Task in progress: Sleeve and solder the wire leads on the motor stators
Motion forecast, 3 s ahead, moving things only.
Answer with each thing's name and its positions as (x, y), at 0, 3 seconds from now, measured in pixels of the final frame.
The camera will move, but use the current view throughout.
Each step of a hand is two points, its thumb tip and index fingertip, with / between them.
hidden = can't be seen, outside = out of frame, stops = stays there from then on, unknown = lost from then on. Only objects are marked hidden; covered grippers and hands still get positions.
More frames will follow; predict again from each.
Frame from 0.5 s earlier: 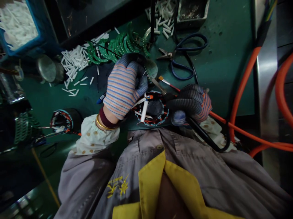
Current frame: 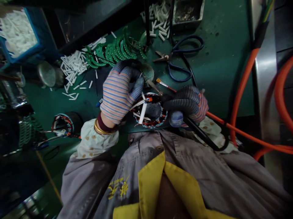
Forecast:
black soldering iron: (176, 107) (206, 10)
left hand: (142, 78)/(138, 80) (108, 88)/(107, 83)
right hand: (153, 108)/(156, 109) (179, 51)/(170, 49)

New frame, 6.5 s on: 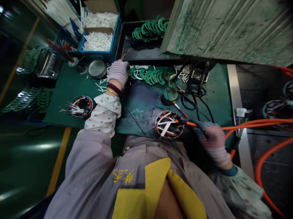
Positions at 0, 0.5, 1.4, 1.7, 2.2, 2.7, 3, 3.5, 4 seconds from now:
motor stator with orange cable: (168, 125) (168, 126) (171, 125) (172, 125) (176, 125) (171, 123) (171, 123) (172, 124) (164, 121)
short white sleeve: hidden hidden hidden hidden hidden (168, 95) (170, 95) (171, 100) hidden
left hand: (128, 68)/(126, 70) (130, 70)/(132, 69) (174, 102)/(171, 101) (178, 111)/(163, 116) (180, 97)/(170, 99) (173, 93)/(168, 93) (181, 97)/(174, 96) (183, 104)/(173, 100) (165, 116)/(173, 113)
right hand: (196, 133)/(189, 127) (192, 115)/(185, 112) unknown

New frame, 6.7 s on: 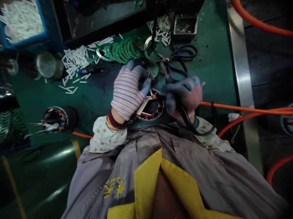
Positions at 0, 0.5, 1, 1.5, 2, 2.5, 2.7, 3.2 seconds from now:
black soldering iron: hidden (174, 105) (177, 105) (167, 84) (176, 106) (169, 87) (166, 80) (177, 103)
left hand: (153, 80)/(148, 79) (151, 82)/(144, 82) (154, 80)/(144, 82) (154, 79)/(144, 81) (157, 81)/(143, 81) (147, 76)/(143, 81) (147, 76)/(143, 80) (145, 75)/(142, 78)

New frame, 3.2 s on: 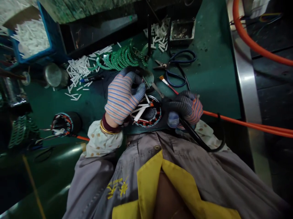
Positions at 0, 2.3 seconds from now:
black soldering iron: (174, 111) (175, 97)
right hand: (164, 104)/(156, 102) (158, 95)/(154, 90)

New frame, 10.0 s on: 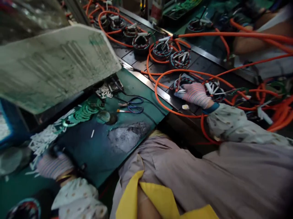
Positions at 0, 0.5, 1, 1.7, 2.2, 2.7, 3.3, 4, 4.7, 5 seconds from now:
motor stator with orange cable: (184, 85) hidden hidden (135, 144) (135, 144) (136, 142) (132, 143) (116, 145) (120, 143) (119, 143)
blue-handled scissors: (130, 105) (130, 105) (130, 105) (130, 105) (120, 105) stops
short white sleeve: hidden hidden hidden hidden hidden hidden (113, 134) (108, 131) (102, 128) (105, 127)
left hand: (77, 155)/(70, 157) (64, 144)/(64, 145) (69, 135)/(64, 132) (88, 118)/(80, 128) (90, 134)/(88, 133) (109, 122)/(114, 117) (125, 139)/(127, 136) (93, 130)/(102, 132) (103, 127)/(104, 125) (109, 123)/(108, 124)

